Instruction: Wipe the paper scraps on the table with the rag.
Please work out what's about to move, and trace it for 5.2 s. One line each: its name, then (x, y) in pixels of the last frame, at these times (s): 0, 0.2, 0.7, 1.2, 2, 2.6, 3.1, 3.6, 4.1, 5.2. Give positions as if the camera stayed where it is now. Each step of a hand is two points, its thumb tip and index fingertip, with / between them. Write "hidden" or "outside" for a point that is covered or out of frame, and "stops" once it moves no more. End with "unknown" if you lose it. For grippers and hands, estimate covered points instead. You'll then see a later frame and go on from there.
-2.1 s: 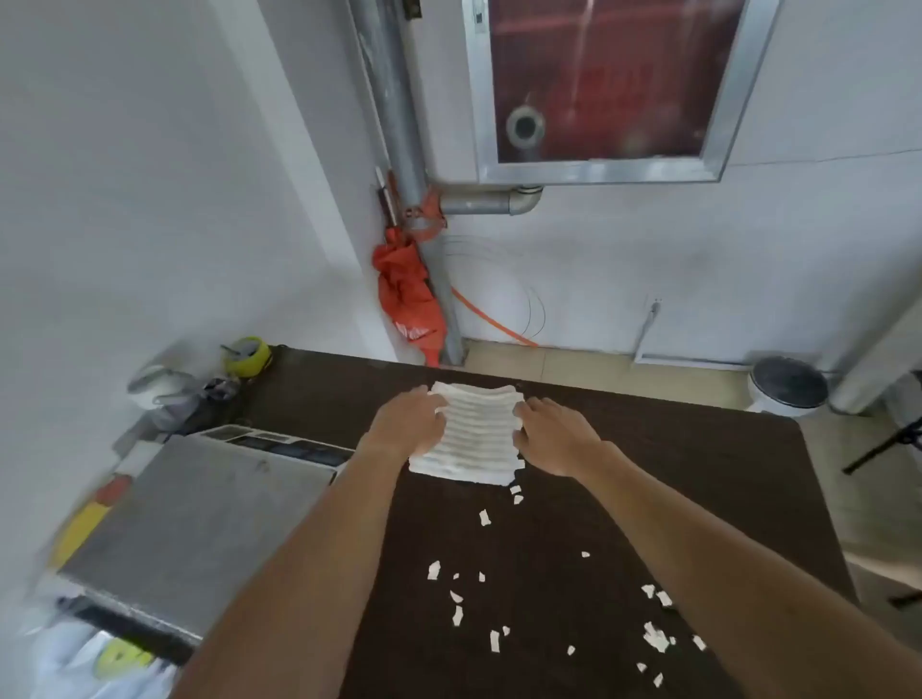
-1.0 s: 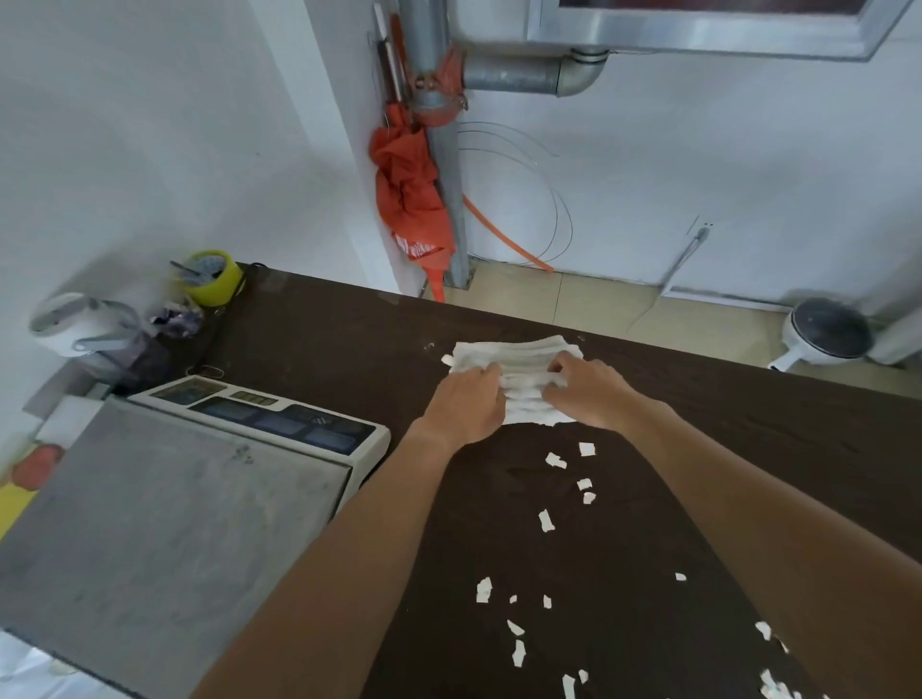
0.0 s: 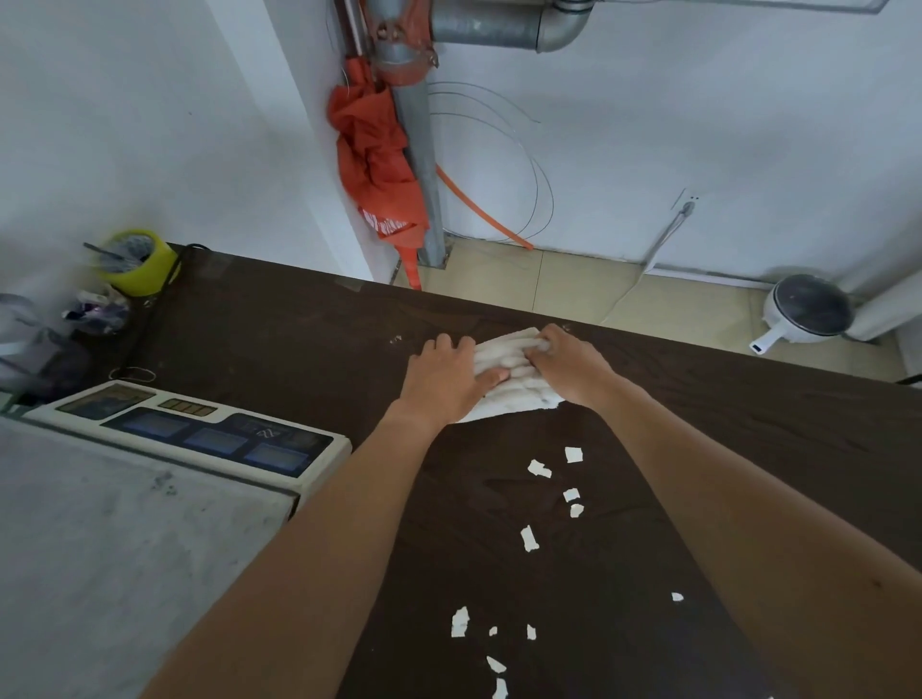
white rag: (507, 375) (505, 386) (510, 422) (592, 513) (492, 569) (337, 649) (392, 614) (547, 634) (607, 650) outside
left hand: (501, 368)/(465, 348) (500, 382)/(457, 372) (514, 438)/(456, 425) (600, 534)/(533, 509) (510, 575)/(458, 571) (357, 657)/(286, 651) (400, 634)/(329, 581) (557, 656)/(488, 592) (617, 668)/(541, 603) outside
right hand: (534, 346)/(535, 344) (535, 363)/(528, 346) (552, 408)/(528, 382) (639, 506)/(613, 474) (547, 525)/(523, 481) (364, 599)/(343, 534) (633, 625)/(598, 584) outside outside outside

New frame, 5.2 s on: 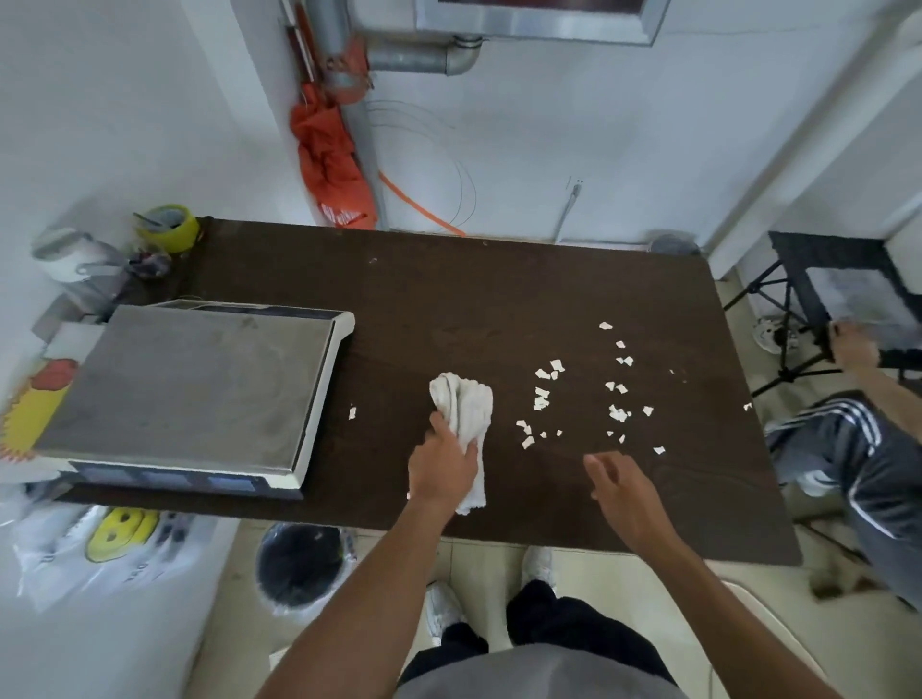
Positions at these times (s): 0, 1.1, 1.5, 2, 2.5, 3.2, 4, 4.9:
white rag: (462, 429) (356, 428) (401, 439) (533, 427) (460, 380) (496, 391) (527, 380) (560, 349)
left hand: (472, 439)/(434, 422) (368, 479)/(330, 450) (419, 446)/(373, 432) (543, 441)/(503, 414) (473, 387)/(434, 378) (506, 392)/(477, 386) (559, 377)/(546, 318) (545, 360)/(517, 299)
right hand: (586, 458)/(583, 468) (570, 435)/(579, 455) (594, 445)/(597, 467) (626, 447)/(634, 476) (616, 436)/(616, 463) (658, 447)/(651, 472) (540, 365)/(551, 292) (581, 358)/(582, 339)

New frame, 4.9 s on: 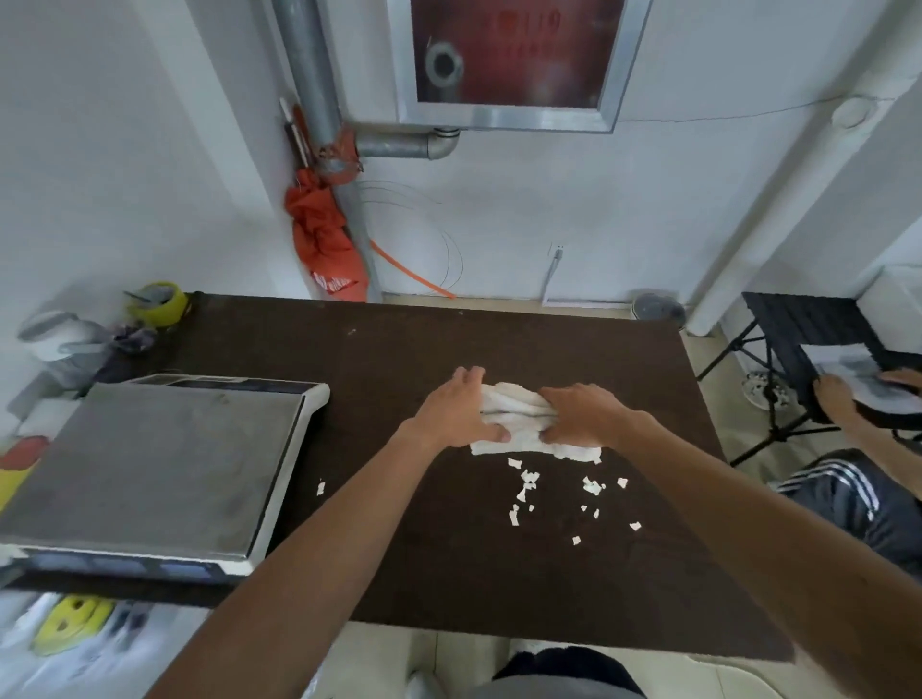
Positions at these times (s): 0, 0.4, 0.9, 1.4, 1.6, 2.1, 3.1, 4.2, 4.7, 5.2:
white rag: (524, 424) (518, 394) (496, 371) (446, 328) (419, 319) (450, 355) (507, 404) (452, 340) (545, 348) (578, 400)
left hand: (507, 437)/(482, 373) (472, 434)/(447, 397) (437, 419)/(416, 383) (447, 429)/(416, 380) (447, 431)/(417, 381) (448, 431)/(400, 384) (448, 432)/(401, 386) (452, 419)/(403, 386) stops
right hand: (545, 433)/(546, 414) (536, 402)/(543, 386) (523, 373)/(515, 361) (476, 326)/(460, 314) (449, 325)/(433, 306) (477, 357)/(461, 341) (545, 418)/(526, 392) (478, 325)/(459, 318) (573, 343)/(558, 332) (610, 420)/(604, 403)

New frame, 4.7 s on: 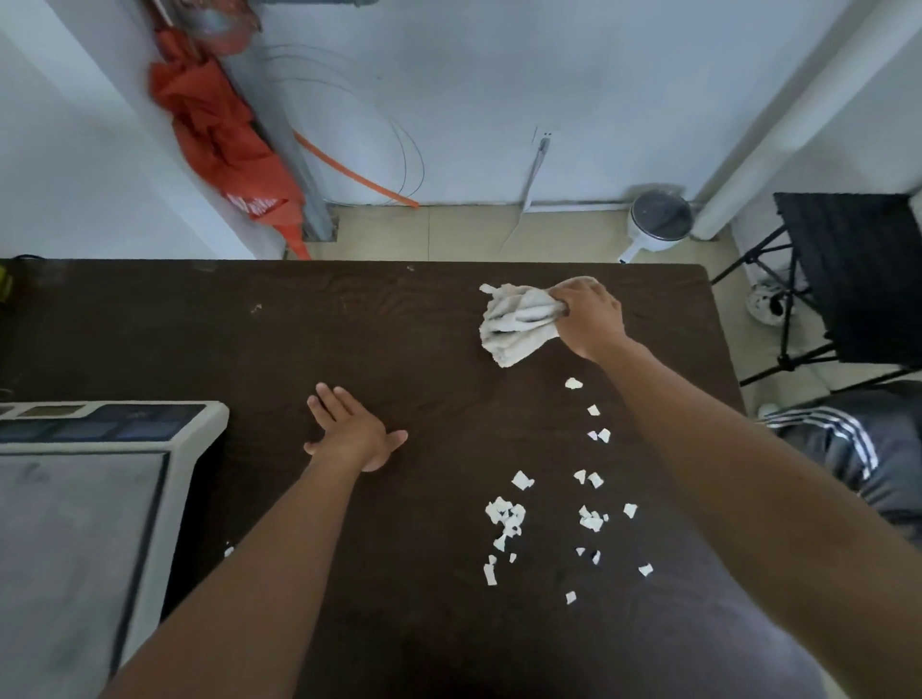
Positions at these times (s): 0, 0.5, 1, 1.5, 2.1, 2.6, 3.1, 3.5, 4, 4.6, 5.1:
white rag: (526, 319) (572, 399) (517, 464) (580, 444) (663, 402) (612, 507) (653, 544) (589, 558) (615, 533) (605, 471) (558, 416)
left hand: (404, 433)/(330, 392) (404, 436)/(333, 389) (424, 519)/(391, 435) (423, 520)/(405, 431) (429, 523)/(403, 427) (430, 521)/(407, 433) (427, 556)/(417, 454) (426, 557)/(417, 454) (425, 558)/(415, 456) (432, 546)/(406, 445) (455, 521)/(404, 442)
right hand: (565, 313)/(544, 294) (617, 431)/(607, 400) (539, 500)/(551, 476) (610, 466)/(615, 451) (674, 427)/(691, 396) (623, 537)/(636, 504) (647, 572)/(680, 550) (562, 577)/(595, 573) (596, 570)/(628, 546) (622, 523)/(636, 484) (602, 439)/(568, 405)

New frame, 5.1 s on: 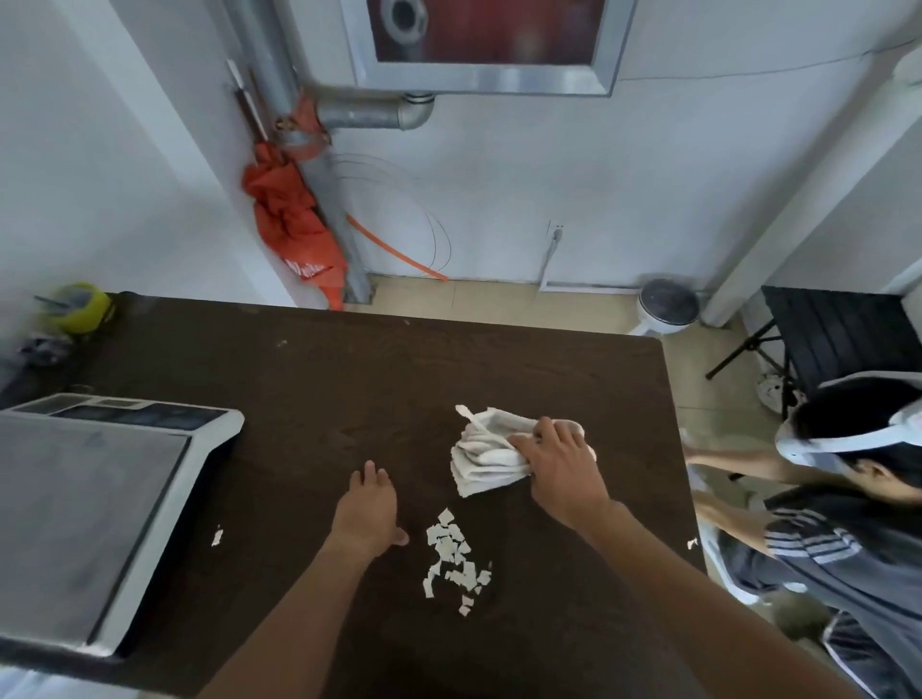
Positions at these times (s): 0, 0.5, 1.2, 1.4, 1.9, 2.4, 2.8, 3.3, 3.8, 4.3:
white rag: (503, 450) (464, 389) (458, 344) (507, 346) (619, 355) (643, 404) (612, 454) (534, 541) (524, 553) (625, 467)
left hand: (407, 534)/(376, 461) (442, 437)/(386, 410) (470, 369)/(457, 349) (523, 364)/(508, 347) (603, 384)/(614, 353) (625, 401)/(643, 384) (589, 443)/(611, 428) (518, 531)/(538, 513) (505, 546)/(533, 526) (587, 488)/(602, 458)
right hand: (538, 474)/(512, 442) (492, 393)/(463, 374) (477, 352)/(459, 342) (523, 346)/(504, 334) (643, 373)/(627, 349) (648, 417)/(651, 393) (614, 465)/(623, 450) (526, 548)/(546, 537) (515, 561)/(552, 557) (645, 485)/(635, 452)

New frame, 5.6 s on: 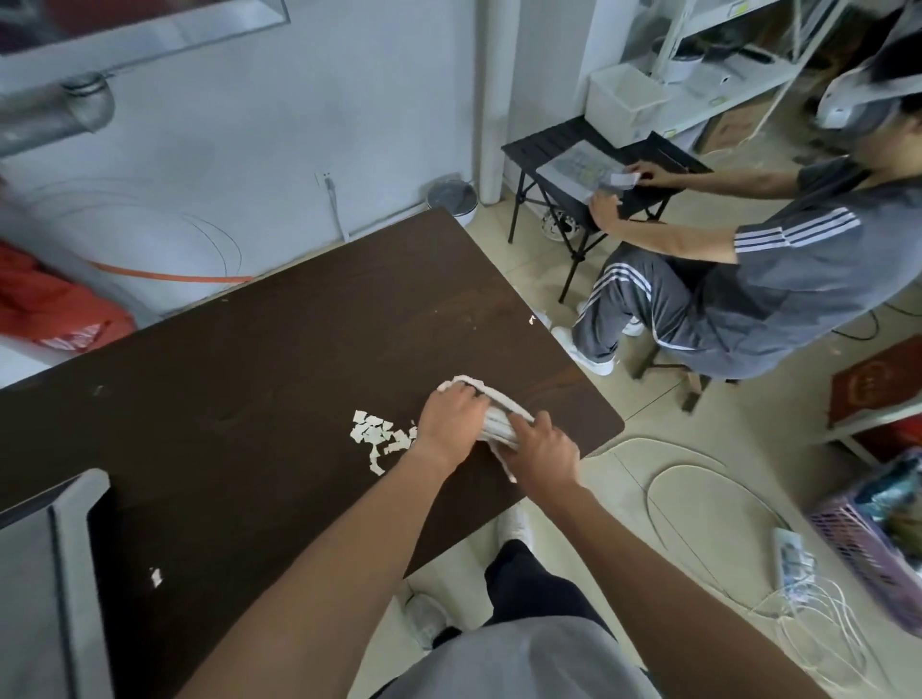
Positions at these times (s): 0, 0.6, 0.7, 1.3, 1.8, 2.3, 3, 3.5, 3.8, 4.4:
white rag: (493, 418) (533, 403) (528, 407) (390, 373) (304, 416) (363, 433) (387, 455) (286, 524) (199, 606) (287, 569)
left hand: (474, 418)/(485, 399) (511, 402)/(526, 384) (510, 405)/(524, 389) (368, 408)/(378, 361) (293, 463)/(292, 430) (349, 472)/(354, 452) (376, 486)/(369, 455) (279, 553)/(263, 533) (207, 639)/(179, 629) (292, 586)/(287, 586)
right hand: (494, 445)/(512, 425) (544, 438)/(560, 413) (534, 438)/(551, 416) (417, 394)/(413, 365) (345, 402)/(300, 402) (404, 413)/(365, 420) (424, 426)/(381, 434) (319, 486)/(274, 509) (232, 567)/(187, 574) (300, 527)/(280, 550)

